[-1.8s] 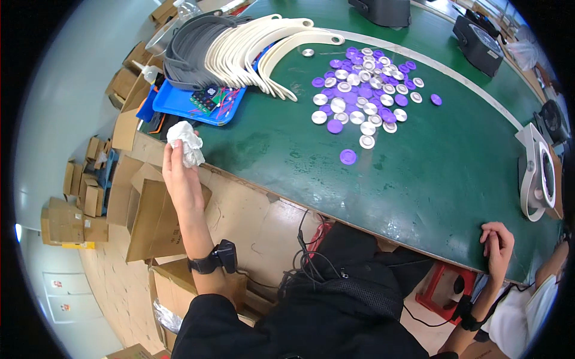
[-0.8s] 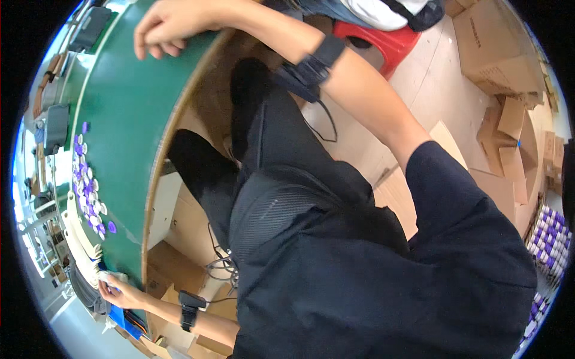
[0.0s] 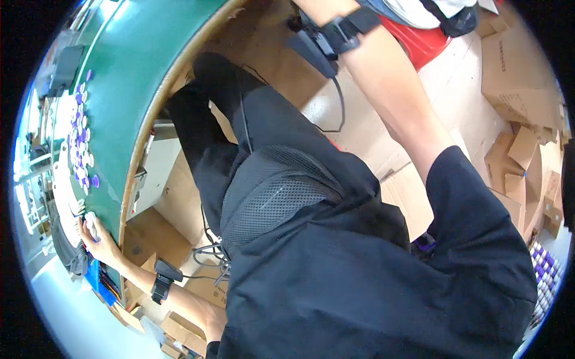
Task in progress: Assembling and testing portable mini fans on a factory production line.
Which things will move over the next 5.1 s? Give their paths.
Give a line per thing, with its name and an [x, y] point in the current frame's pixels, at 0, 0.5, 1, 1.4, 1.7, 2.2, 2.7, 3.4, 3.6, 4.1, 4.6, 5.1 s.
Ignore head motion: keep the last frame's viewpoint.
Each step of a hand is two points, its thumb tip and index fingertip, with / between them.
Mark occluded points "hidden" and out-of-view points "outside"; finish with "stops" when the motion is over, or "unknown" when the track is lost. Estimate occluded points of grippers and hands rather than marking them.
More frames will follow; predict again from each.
crumpled white tissue: [92, 225] [104, 231] [105, 232] [126, 233] [119, 183] [121, 123] outside outside [232, 80] [227, 45] [105, 282] [107, 250]
left hand: [93, 219]/[81, 217] [104, 226]/[95, 228] [106, 232]/[97, 232] [135, 244]/[118, 230] [123, 204]/[112, 181] [116, 140]/[108, 115] outside [246, 38]/outside [194, 110]/[221, 68] [193, 97]/[216, 45] [109, 292]/[99, 286] [108, 252]/[98, 246]
right hand: outside outside outside outside outside outside outside outside outside outside [170, 224]/[141, 176] [153, 205]/[126, 168]

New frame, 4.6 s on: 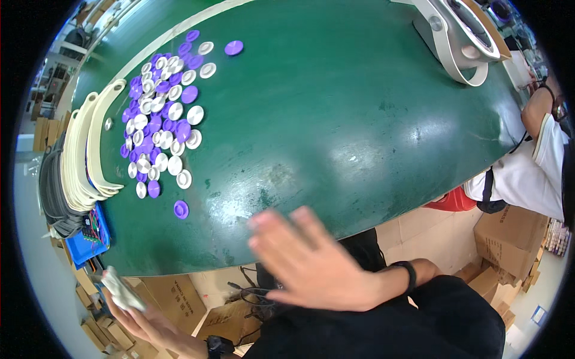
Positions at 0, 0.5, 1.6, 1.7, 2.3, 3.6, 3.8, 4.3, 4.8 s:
crumpled white tissue: [120, 290] [121, 246] hidden hidden hidden hidden hidden hidden [126, 258]
dark gray mini fan: hidden hidden hidden hidden hidden [385, 345] [387, 341] [442, 344] [517, 240]
gray fan handle strap: hidden hidden hidden hidden hidden hidden hidden [443, 324] [409, 221]
round purple cap: hidden hidden hidden hidden hidden hidden hidden [447, 329] [533, 294]
left hand: [130, 308]/[107, 289] [124, 248]/[110, 234] [262, 296]/[254, 294] [264, 264]/[261, 266] [268, 136]/[264, 136] [263, 147]/[260, 140] [254, 145]/[253, 139] [299, 200]/[303, 197] [302, 314]/[309, 302]
right hand: [273, 294]/[256, 240] [258, 271]/[237, 220] [457, 134]/[451, 162] [452, 127]/[447, 156] [445, 134]/[441, 157] [387, 341]/[393, 356] [390, 336]/[398, 353] [423, 355]/[456, 353] unknown

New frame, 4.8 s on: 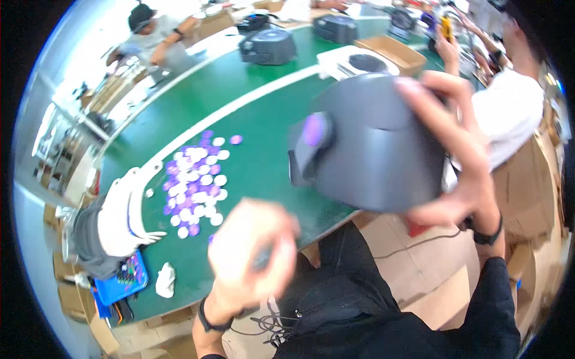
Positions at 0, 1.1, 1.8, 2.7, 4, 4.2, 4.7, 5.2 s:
dark gray mini fan: [377, 144] [259, 132] [294, 124] [301, 123] [319, 119] [317, 119] [301, 122] [301, 122]
gray fan handle strap: [303, 157] hidden [292, 159] [310, 163] [404, 183] [351, 230] [289, 210] [270, 232]
round purple cap: [314, 130] hidden [184, 133] [141, 223] stops
round purple cap: hidden hidden hidden [345, 114] [406, 104] [383, 194] hidden hidden
left hand: [292, 238]/[292, 223] [266, 104]/[268, 100] [243, 101]/[257, 122] [293, 121]/[278, 71] [327, 143]/[321, 89] [297, 129]/[285, 96] [181, 169]/[195, 164] [199, 169]/[200, 172]
right hand: [406, 206]/[410, 92] [282, 156]/[257, 96] [301, 134]/[276, 81] [355, 101]/[344, 129] [402, 97]/[410, 122] [382, 189]/[376, 195] [190, 173]/[205, 169] [218, 187]/[220, 184]

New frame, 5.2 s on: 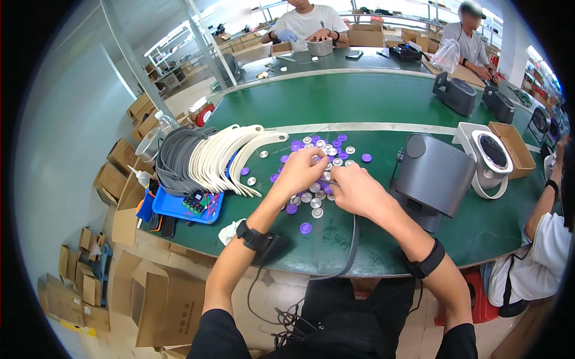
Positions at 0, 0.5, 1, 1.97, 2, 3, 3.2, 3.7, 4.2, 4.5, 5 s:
dark gray mini fan: [433, 177] [433, 177] [433, 177] [433, 177] [433, 177] [377, 63] [324, 78] [321, 95] stops
gray fan handle strap: [353, 247] [326, 235] [178, 103] [173, 141] [169, 140] hidden hidden hidden hidden hidden hidden
left hand: [327, 161]/[324, 163] [330, 174]/[329, 160] [191, 120]/[186, 105] [170, 146]/[161, 136] [173, 149]/[163, 139] [371, 71]/[364, 34] [329, 69]/[318, 43] [433, 151]/[425, 139] [452, 207]/[452, 200] [451, 232]/[452, 224] [444, 203]/[438, 197]
right hand: [337, 186]/[338, 185] [348, 175]/[345, 152] [367, 224]/[347, 167] [457, 235]/[450, 237] [457, 236]/[451, 238] [447, 236]/[441, 233] [444, 235]/[439, 232] [458, 237]/[454, 234] [367, 197]/[371, 186] [363, 184]/[372, 185] [348, 236]/[356, 218]

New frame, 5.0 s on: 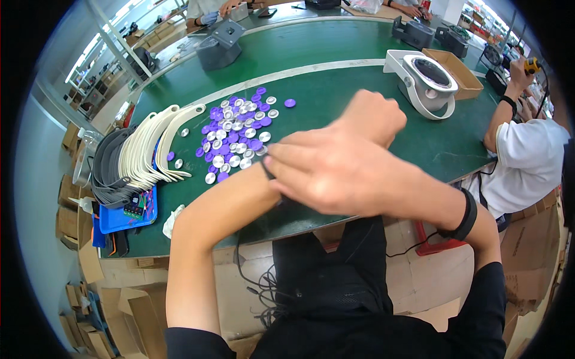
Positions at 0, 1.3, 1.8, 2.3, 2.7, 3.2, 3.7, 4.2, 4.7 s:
dark gray mini fan: hidden hidden hidden hidden hidden outside outside outside [471, 262]
left hand: [387, 129]/[378, 124] outside [379, 83]/[371, 83] [417, 234]/[412, 226] [411, 245]/[413, 229] [379, 171]/[375, 166] [373, 180]/[371, 170] [381, 199]/[385, 194] [386, 258]/[413, 191]
right hand: [281, 185]/[284, 163] [282, 171]/[290, 154] [345, 108]/[336, 105] [411, 42]/[404, 37] [381, 150]/[383, 147] outside outside outside [500, 326]/[520, 277]

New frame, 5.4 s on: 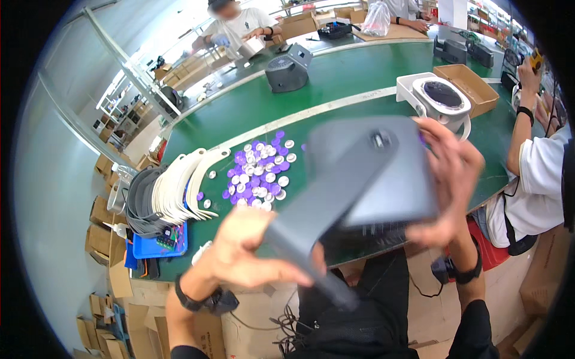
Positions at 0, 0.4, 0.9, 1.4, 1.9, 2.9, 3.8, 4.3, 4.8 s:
dark gray mini fan: [368, 175] [267, 60] [207, 107] [191, 111] [204, 108] stops
dark gray mini fan with handle and purple trim: outside outside outside outside outside outside outside [503, 329] [381, 188]
left hand: [310, 278]/[316, 257] [250, 97]/[259, 81] [212, 122]/[211, 112] [199, 131]/[195, 115] [334, 278]/[353, 260] [361, 261]/[365, 226] [353, 256]/[361, 231] [332, 260]/[349, 234] [320, 159]/[319, 138]
right hand: [400, 230]/[435, 131] [393, 213]/[392, 193] [401, 229]/[397, 218] [403, 225]/[397, 214] [422, 229]/[416, 226] outside outside unknown

